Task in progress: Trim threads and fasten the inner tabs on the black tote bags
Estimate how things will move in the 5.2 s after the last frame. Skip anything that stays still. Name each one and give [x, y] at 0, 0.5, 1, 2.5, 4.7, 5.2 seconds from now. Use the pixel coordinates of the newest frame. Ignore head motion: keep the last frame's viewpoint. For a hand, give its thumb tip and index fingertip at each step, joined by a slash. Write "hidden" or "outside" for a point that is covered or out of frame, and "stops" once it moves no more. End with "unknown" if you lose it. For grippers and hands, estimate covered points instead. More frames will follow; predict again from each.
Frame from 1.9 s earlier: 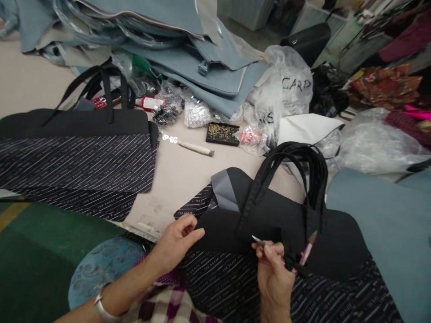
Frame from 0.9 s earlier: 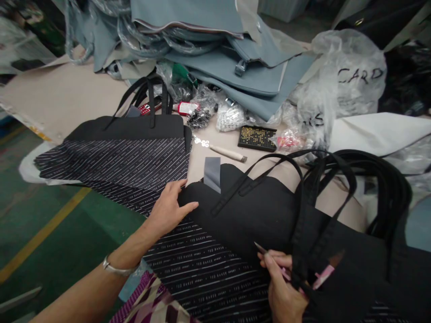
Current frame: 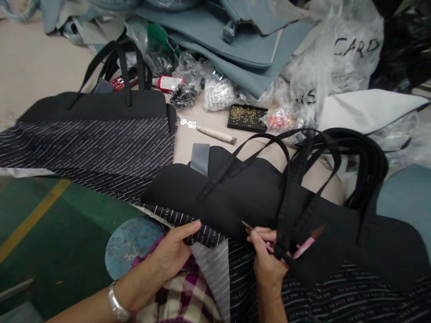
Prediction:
pink thread snips and brush bundle: [277, 248] [276, 257] [254, 275] [266, 256] hidden [321, 255]
black tote panel with striped lining: [236, 224] [237, 223] [242, 236] [232, 224] [174, 204] [99, 134]
left hand: [200, 221]/[201, 215] [206, 232]/[211, 227] [215, 224]/[220, 232] [209, 218]/[215, 218] [152, 193]/[158, 187] unknown
right hand: [253, 231]/[257, 239] [254, 251]/[255, 259] [233, 278]/[237, 283] [238, 238]/[241, 246] unknown

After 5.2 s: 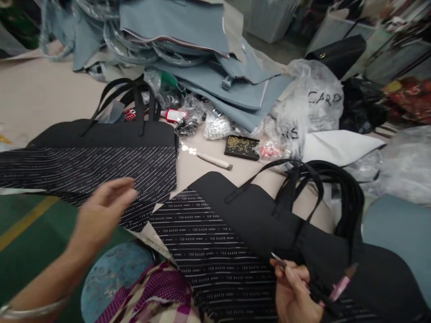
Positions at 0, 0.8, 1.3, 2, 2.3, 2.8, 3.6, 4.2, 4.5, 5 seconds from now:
pink thread snips and brush bundle: [315, 288] [302, 290] [276, 273] [273, 276] [263, 272] [258, 267] [258, 269] [258, 271] [257, 271] [287, 275]
black tote panel with striped lining: [259, 251] [248, 257] [223, 250] [226, 248] [225, 248] [224, 247] [223, 249] [222, 249] [223, 249] [174, 211]
right hand: [287, 268]/[290, 278] [271, 270]/[272, 280] [253, 258]/[255, 268] [247, 259]/[249, 268] [239, 255]/[241, 264] [235, 252]/[236, 260] [233, 254]/[234, 262] [237, 254]/[238, 266] [234, 254]/[234, 263] unknown

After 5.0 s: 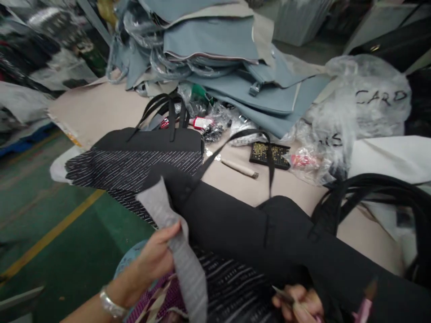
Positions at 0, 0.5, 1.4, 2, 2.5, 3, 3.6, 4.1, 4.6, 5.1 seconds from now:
pink thread snips and brush bundle: [334, 319] outside outside outside [342, 322] [331, 316] [327, 317] [323, 314] stops
black tote panel with striped lining: [195, 213] [154, 169] stops
black tote panel with striped lining: [343, 278] [343, 278] outside outside [259, 266] [271, 273] [277, 268] [277, 263] [275, 262] [274, 263]

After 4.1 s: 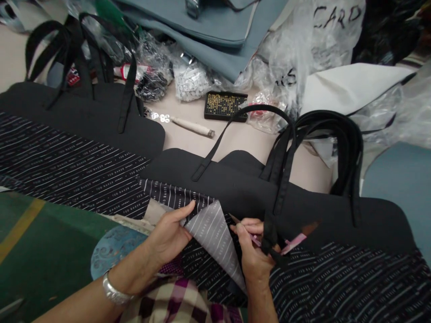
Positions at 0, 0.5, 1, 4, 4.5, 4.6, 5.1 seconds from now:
pink thread snips and brush bundle: [268, 240] [265, 243] [267, 242] [282, 242] [274, 229] [267, 232] [266, 238]
black tote panel with striped lining: [229, 214] [229, 213] [228, 214] [53, 139] stops
black tote panel with striped lining: [323, 247] [323, 247] [323, 247] [212, 212] [219, 204] [210, 204] [214, 209]
right hand: [239, 225]/[245, 234] [237, 224]/[239, 234] [237, 226]/[238, 236] [257, 227]/[260, 238] [238, 213]/[240, 221] [236, 216]/[233, 227] [236, 220]/[235, 231]

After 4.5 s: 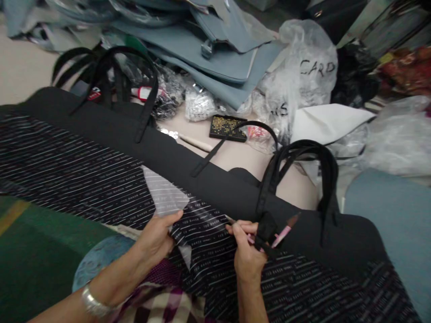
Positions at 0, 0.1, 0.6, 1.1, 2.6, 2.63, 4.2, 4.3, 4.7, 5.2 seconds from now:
pink thread snips and brush bundle: [263, 238] [257, 240] [256, 246] [238, 248] [240, 245] [239, 245] [309, 228] [303, 218] [298, 221] [331, 256]
black tote panel with striped lining: [215, 215] [207, 215] [211, 219] [205, 224] [205, 226] [205, 226] [64, 144] stops
black tote panel with striped lining: [313, 256] [313, 256] [313, 256] [313, 256] [313, 256] [313, 256] [313, 256] [313, 256] [262, 236] [249, 234]
left hand: [178, 215]/[177, 203] [182, 217]/[181, 211] [197, 204]/[192, 206] [192, 208]/[190, 211] stops
right hand: [232, 223]/[234, 231] [231, 226]/[229, 236] [230, 230]/[229, 240] [214, 232]/[215, 239] [216, 233]/[217, 242] [216, 233]/[217, 241] [281, 218]/[283, 226] [278, 210]/[280, 217] [271, 210]/[274, 217] [300, 239]/[301, 246]

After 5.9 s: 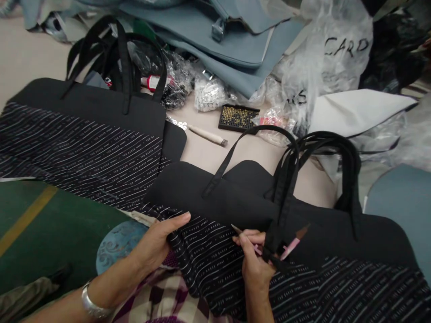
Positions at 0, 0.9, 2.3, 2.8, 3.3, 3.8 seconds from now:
pink thread snips and brush bundle: [268, 249] [277, 254] [271, 259] [265, 254] [273, 254] [271, 254]
black tote panel with striped lining: [229, 231] [241, 230] [237, 227] stops
left hand: [193, 215]/[194, 215] [211, 215]/[215, 208] [205, 215]/[210, 205] stops
right hand: [243, 235]/[245, 242] [249, 236]/[254, 244] [244, 238]/[247, 247] [238, 235]/[239, 242] [248, 239]/[249, 250] [245, 238]/[247, 248]

